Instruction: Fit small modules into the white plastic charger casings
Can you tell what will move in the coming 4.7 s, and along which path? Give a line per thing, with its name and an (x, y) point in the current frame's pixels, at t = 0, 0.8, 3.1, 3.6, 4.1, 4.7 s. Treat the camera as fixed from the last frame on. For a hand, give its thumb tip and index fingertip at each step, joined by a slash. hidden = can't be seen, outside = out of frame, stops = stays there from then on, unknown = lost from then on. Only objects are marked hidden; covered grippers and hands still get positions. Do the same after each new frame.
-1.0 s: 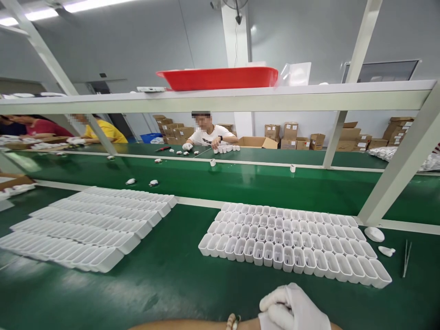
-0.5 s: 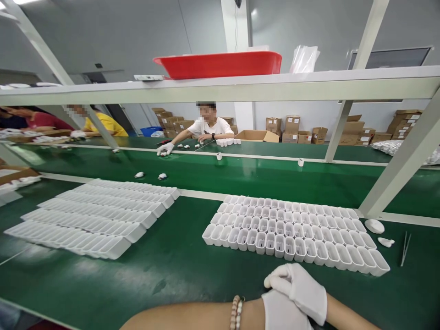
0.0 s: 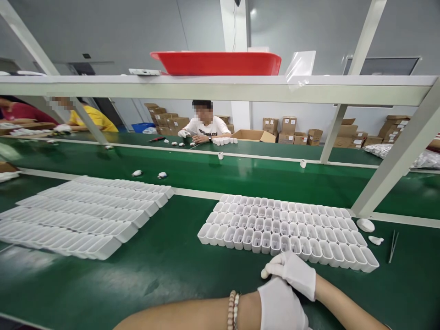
white plastic charger casing: (223, 198) (223, 198) hidden hidden (188, 173) (187, 166)
small white-capped circuit module: (162, 174) (162, 174) (162, 174) (162, 174) (215, 169) (209, 167)
right hand: (266, 271)/(262, 282) (265, 270)/(263, 283) (265, 262)/(264, 278) (258, 250)/(260, 257) (227, 178)/(229, 179) (222, 175)/(224, 175)

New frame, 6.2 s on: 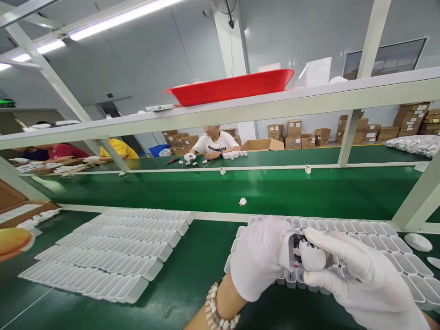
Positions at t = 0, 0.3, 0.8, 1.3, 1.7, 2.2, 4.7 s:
white plastic charger casing: (289, 250) (289, 251) (294, 253) (289, 249) (307, 250) (301, 282) outside
small white-capped circuit module: hidden hidden (317, 262) (320, 256) (349, 263) hidden hidden
white plastic charger casing: (241, 232) (241, 232) (241, 232) (241, 232) (241, 232) (241, 232) (281, 215)
small white-capped circuit module: (243, 202) (243, 202) (243, 202) (243, 202) (243, 202) (243, 202) (315, 222)
left hand: (293, 249)/(288, 242) (294, 247)/(288, 245) (288, 247)/(286, 248) (286, 237)/(286, 249) (297, 251)/(302, 222) (294, 264)/(304, 248) (300, 228)/(278, 222)

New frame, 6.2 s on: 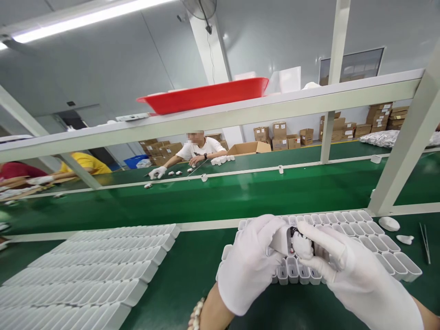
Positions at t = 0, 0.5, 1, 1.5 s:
white plastic charger casing: (280, 240) (280, 239) (291, 243) (297, 267)
small white-capped circuit module: (302, 244) (297, 241) (311, 243) (305, 268)
left hand: (270, 242)/(283, 225) (278, 246)/(288, 226) (287, 245)/(288, 230) (286, 254)/(292, 236)
right hand: (307, 252)/(291, 245) (300, 266)/(291, 219) (290, 260)/(297, 215) (302, 269)/(287, 256)

